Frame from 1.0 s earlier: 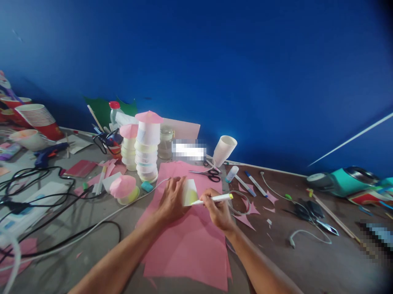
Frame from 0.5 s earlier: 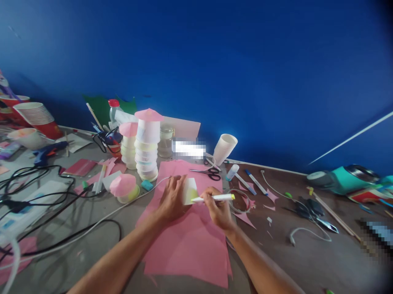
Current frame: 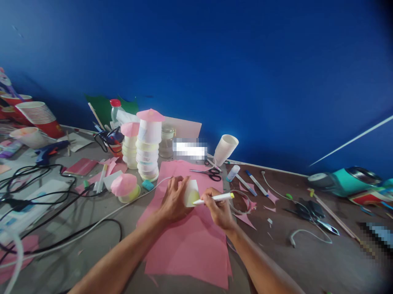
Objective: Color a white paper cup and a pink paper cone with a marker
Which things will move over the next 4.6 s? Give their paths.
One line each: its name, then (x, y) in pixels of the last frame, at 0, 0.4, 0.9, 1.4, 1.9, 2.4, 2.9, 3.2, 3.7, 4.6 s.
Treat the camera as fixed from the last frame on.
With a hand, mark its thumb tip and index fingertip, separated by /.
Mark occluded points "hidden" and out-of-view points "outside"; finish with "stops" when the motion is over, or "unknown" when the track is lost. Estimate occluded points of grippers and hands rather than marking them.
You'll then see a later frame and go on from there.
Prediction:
yellow marker with white barrel: (214, 198) (216, 197) (217, 194) stops
right hand: (204, 192)/(204, 203) (205, 191)/(203, 199) (209, 189)/(207, 199) (208, 187)/(208, 198) (206, 190)/(207, 201) (207, 187)/(205, 194) (208, 184)/(207, 193) (207, 184)/(207, 192) (208, 185)/(208, 194) (207, 188)/(208, 198)

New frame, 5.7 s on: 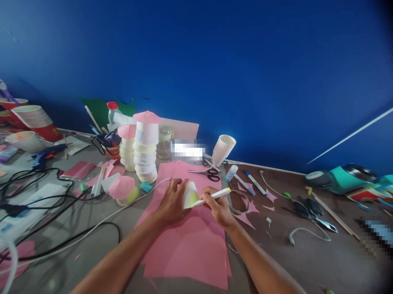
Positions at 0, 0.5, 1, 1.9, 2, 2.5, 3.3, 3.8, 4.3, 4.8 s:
yellow marker with white barrel: (212, 197) (212, 194) (211, 198) (211, 196) (211, 195) (212, 193) (213, 193) (211, 192) (212, 192) (215, 189)
right hand: (202, 191)/(203, 202) (203, 190)/(201, 197) (201, 193)/(201, 203) (201, 192)/(201, 202) (202, 191)/(201, 198) (204, 187)/(203, 196) (204, 186)/(205, 197) (203, 187)/(201, 195) (203, 186)/(202, 195) (206, 184)/(205, 192)

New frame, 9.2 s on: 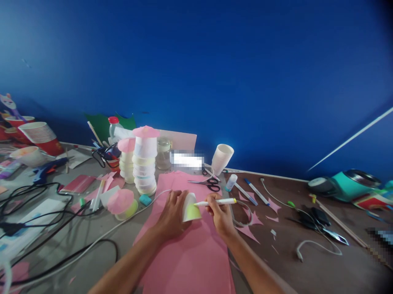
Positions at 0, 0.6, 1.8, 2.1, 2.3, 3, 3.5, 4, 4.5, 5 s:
white paper cup with yellow coloring: (191, 207) (191, 207) (191, 207) (192, 208) (192, 207) (192, 207) (192, 207) (188, 197) stops
yellow marker with white barrel: (216, 202) (217, 202) (214, 203) (211, 204) (213, 203) (211, 205) (218, 202) (216, 208) (206, 212) (206, 210)
left hand: (189, 218)/(189, 192) (189, 219)/(189, 192) (191, 218)/(189, 192) (191, 218)/(189, 192) (191, 218)/(190, 192) (191, 217)/(190, 192) (190, 218)/(188, 191) (189, 206)/(179, 185) stops
right hand: (207, 195)/(207, 206) (208, 194)/(210, 206) (206, 195)/(205, 206) (204, 196)/(203, 207) (204, 196)/(203, 206) (201, 198)/(201, 209) (213, 194)/(206, 193) (208, 204)/(207, 192) (201, 211)/(197, 199) (202, 209)/(197, 200)

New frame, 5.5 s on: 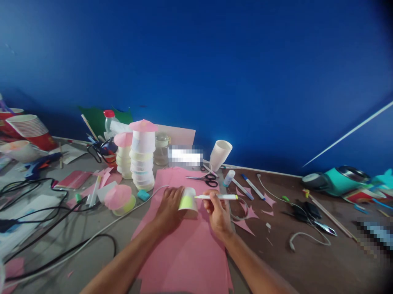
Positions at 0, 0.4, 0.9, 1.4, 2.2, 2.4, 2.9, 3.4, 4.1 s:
yellow marker with white barrel: (217, 197) (214, 196) (213, 199) (212, 198) (212, 199) (212, 199) (212, 199) (221, 196) (205, 208)
left hand: (181, 208)/(187, 189) (183, 208)/(187, 190) (185, 207)/(187, 191) (187, 206)/(188, 190) (187, 205)/(187, 189) (187, 205)/(187, 190) (189, 205)/(188, 190) (189, 205)/(186, 187) (189, 202)/(179, 182)
right hand: (211, 191)/(204, 197) (207, 189)/(203, 200) (206, 192)/(201, 203) (205, 192)/(201, 204) (204, 193)/(200, 204) (203, 195)/(199, 206) (203, 194)/(200, 205) (214, 188)/(206, 188) (200, 205)/(195, 193)

